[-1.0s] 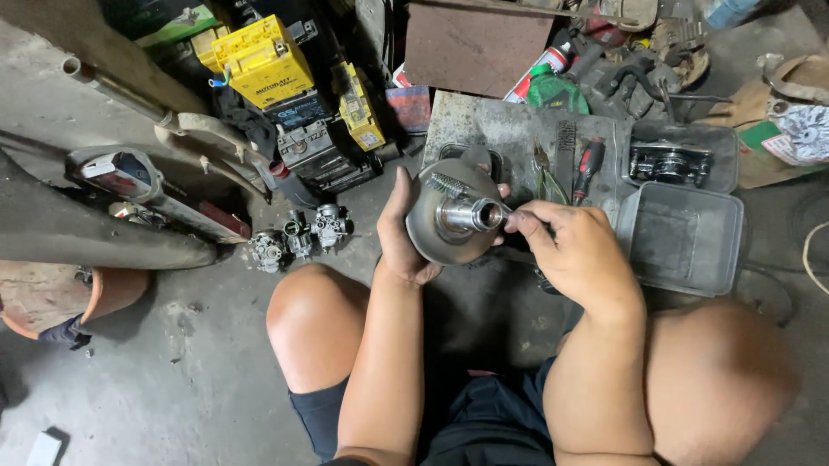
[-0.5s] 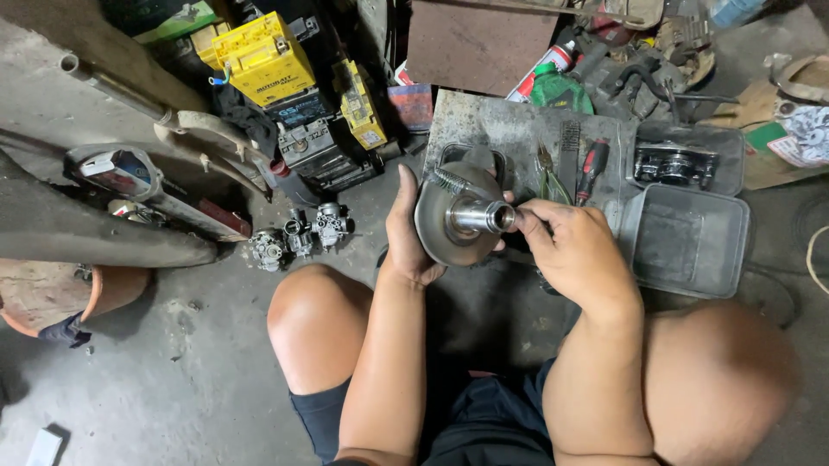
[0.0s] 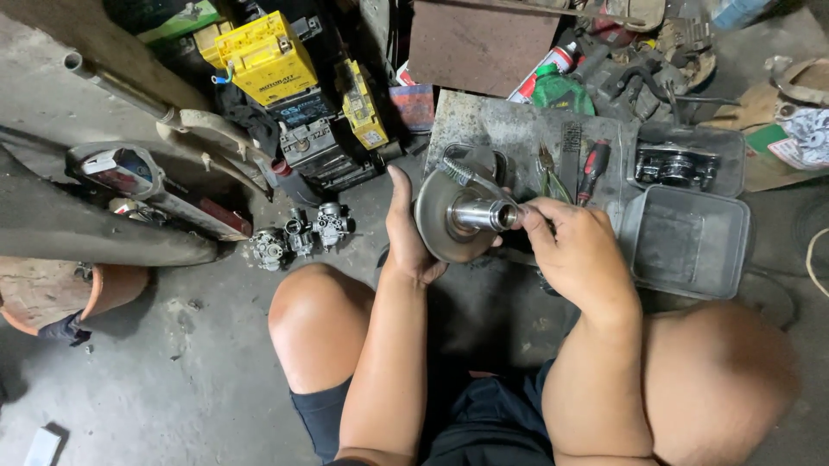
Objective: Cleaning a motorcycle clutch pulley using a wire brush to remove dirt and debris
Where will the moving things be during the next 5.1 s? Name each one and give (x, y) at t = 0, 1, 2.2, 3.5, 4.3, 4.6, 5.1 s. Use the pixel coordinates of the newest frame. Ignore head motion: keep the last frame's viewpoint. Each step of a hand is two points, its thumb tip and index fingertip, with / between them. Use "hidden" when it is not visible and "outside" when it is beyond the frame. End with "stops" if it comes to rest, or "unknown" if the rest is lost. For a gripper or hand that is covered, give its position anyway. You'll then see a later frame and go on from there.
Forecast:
metal clutch pulley: (464, 216) (439, 193) (428, 191) (432, 189) (469, 206) (470, 208) (484, 224)
small wire brush: (484, 184) (515, 190) (506, 206) (463, 233) (474, 202) (479, 198) (499, 227)
left hand: (389, 158)/(478, 168) (360, 166)/(443, 146) (358, 167)/(443, 139) (348, 178)/(426, 154) (385, 160)/(471, 160) (391, 163)/(475, 166) (409, 167)/(498, 184)
right hand: (529, 209)/(522, 224) (555, 214)/(544, 233) (547, 224)/(536, 240) (504, 242)/(493, 251) (510, 222)/(506, 232) (523, 224)/(519, 229) (540, 244)/(548, 234)

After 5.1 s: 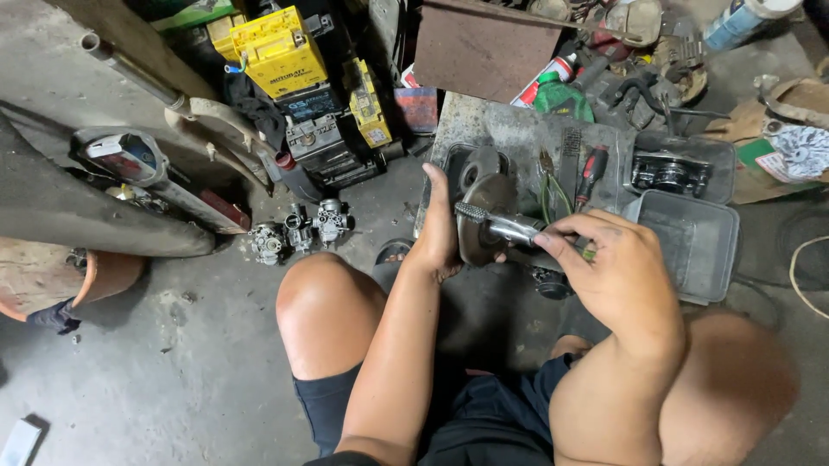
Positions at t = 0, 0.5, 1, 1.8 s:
metal clutch pulley: (490, 223) (490, 225) (492, 227) (474, 209)
small wire brush: (505, 224) (511, 209) (524, 194) (527, 184)
left hand: (419, 164)/(503, 184) (426, 162)/(506, 189) (435, 157)/(507, 187) (402, 160)/(495, 168)
right hand: (546, 241)/(553, 232) (549, 228)/(559, 226) (565, 215)/(566, 221) (559, 209)/(561, 215)

